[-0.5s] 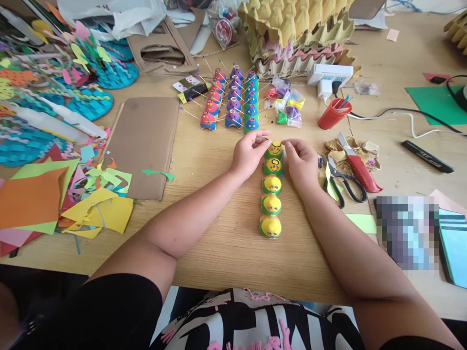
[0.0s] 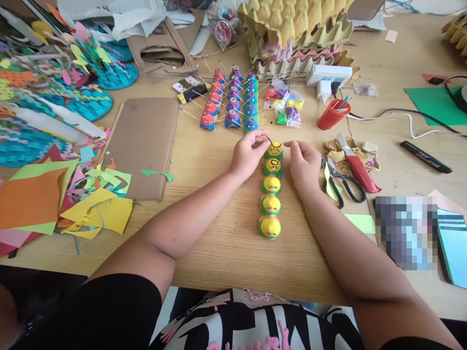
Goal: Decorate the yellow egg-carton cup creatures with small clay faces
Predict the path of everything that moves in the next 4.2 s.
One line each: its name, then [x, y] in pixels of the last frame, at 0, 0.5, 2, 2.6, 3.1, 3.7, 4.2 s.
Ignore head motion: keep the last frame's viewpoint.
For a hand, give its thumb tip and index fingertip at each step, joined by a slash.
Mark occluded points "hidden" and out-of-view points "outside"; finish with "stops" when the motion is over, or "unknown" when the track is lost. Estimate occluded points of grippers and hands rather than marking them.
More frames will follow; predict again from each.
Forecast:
left hand: [268, 142]/[268, 133] [268, 141]/[268, 134] [268, 142]/[273, 137] [272, 142]/[276, 141] [271, 140]/[274, 137] stops
right hand: [290, 138]/[283, 145] [289, 136]/[279, 149] [285, 140]/[275, 147] [286, 139]/[277, 145] [285, 141]/[274, 136] [291, 138]/[276, 144] [295, 135]/[277, 144]

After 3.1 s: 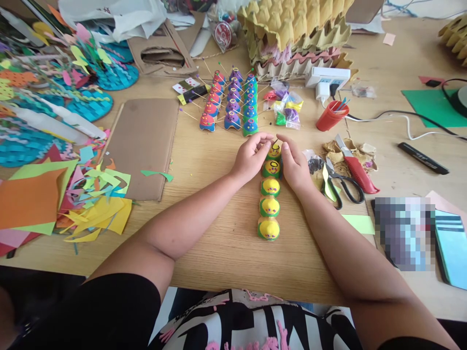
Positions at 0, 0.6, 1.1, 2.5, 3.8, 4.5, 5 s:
thin black clay strand: [275, 144] [275, 146] [275, 147] [278, 130] stops
left hand: [270, 141]/[273, 138] [271, 141]/[273, 138] [272, 138]/[273, 138] [269, 137]/[269, 146] [266, 135]/[267, 140] [281, 149]/[279, 144] [281, 149]/[280, 140]
right hand: [284, 142]/[273, 137] [290, 139]/[275, 145] [293, 136]/[276, 145] [293, 136]/[285, 159] [293, 141]/[287, 146] [284, 143]/[286, 140] [284, 143]/[281, 148]

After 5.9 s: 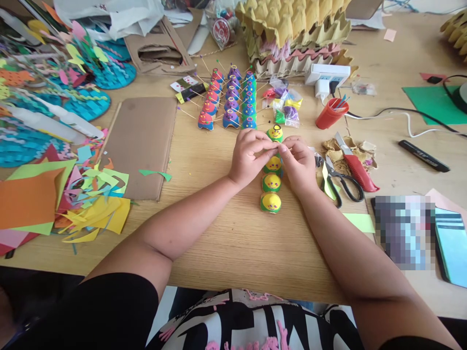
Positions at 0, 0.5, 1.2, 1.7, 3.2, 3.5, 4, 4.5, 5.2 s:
right hand: [279, 145]/[277, 153] [278, 145]/[278, 155] [280, 142]/[279, 155] [296, 134]/[294, 140] [290, 135]/[282, 156] [287, 141]/[280, 161] [276, 145]/[275, 147] [287, 141]/[292, 159] [288, 140]/[284, 149]

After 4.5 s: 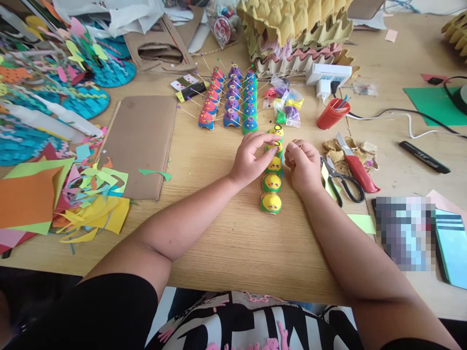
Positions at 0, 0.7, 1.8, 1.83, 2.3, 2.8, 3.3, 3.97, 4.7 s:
left hand: [277, 148]/[280, 138] [277, 145]/[279, 140] [278, 143]/[275, 147] [278, 143]/[274, 148] [279, 145]/[281, 145] [277, 142]/[274, 149] [279, 144]/[277, 145] [278, 145]/[279, 142] [279, 150]/[281, 143]
right hand: [288, 141]/[293, 159] [290, 140]/[286, 149] [275, 148]/[277, 145] [275, 148]/[278, 145] [279, 145]/[282, 151] [278, 146]/[279, 148] [280, 143]/[279, 151] [279, 145]/[278, 148] [280, 148]/[277, 152]

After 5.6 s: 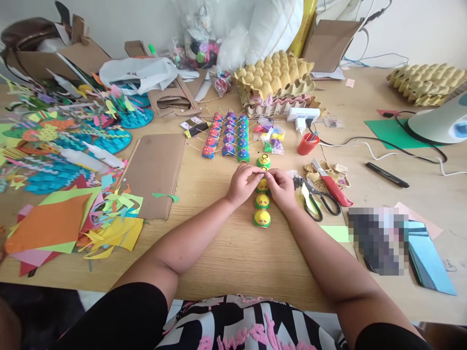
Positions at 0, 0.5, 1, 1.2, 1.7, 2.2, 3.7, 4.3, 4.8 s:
left hand: [263, 174]/[264, 173] [261, 173]/[263, 168] [265, 177]/[266, 172] [265, 175]/[266, 171] [262, 174]/[265, 172] [264, 175]/[266, 171] [263, 172]/[262, 176] [263, 173]/[262, 177] [262, 171]/[258, 180]
right hand: [264, 173]/[263, 177] [267, 171]/[263, 177] [266, 172]/[262, 179] [266, 172]/[263, 179] [264, 171]/[262, 178] [264, 172]/[264, 176] [266, 170]/[266, 180] [273, 168]/[266, 183] [262, 173]/[262, 178]

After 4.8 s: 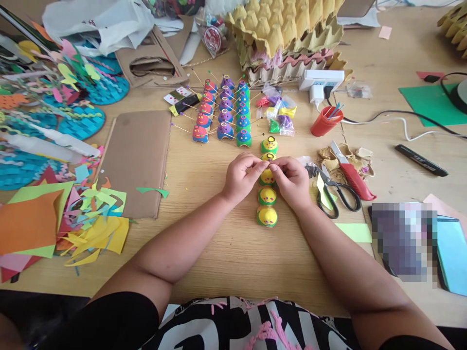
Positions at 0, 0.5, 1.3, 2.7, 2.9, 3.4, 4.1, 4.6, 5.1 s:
left hand: [268, 161]/[263, 171] [273, 166]/[273, 165] [268, 162]/[267, 159] [270, 161]/[267, 164] [271, 162]/[264, 168] [265, 158]/[263, 174] [272, 164]/[272, 164] [272, 163]/[269, 167] [268, 162]/[270, 168]
right hand: [269, 165]/[268, 169] [275, 163]/[274, 176] [272, 164]/[270, 168] [270, 165]/[270, 164] [271, 164]/[271, 169] [275, 162]/[273, 177] [287, 158]/[274, 173] [274, 164]/[273, 166] [276, 162]/[278, 170]

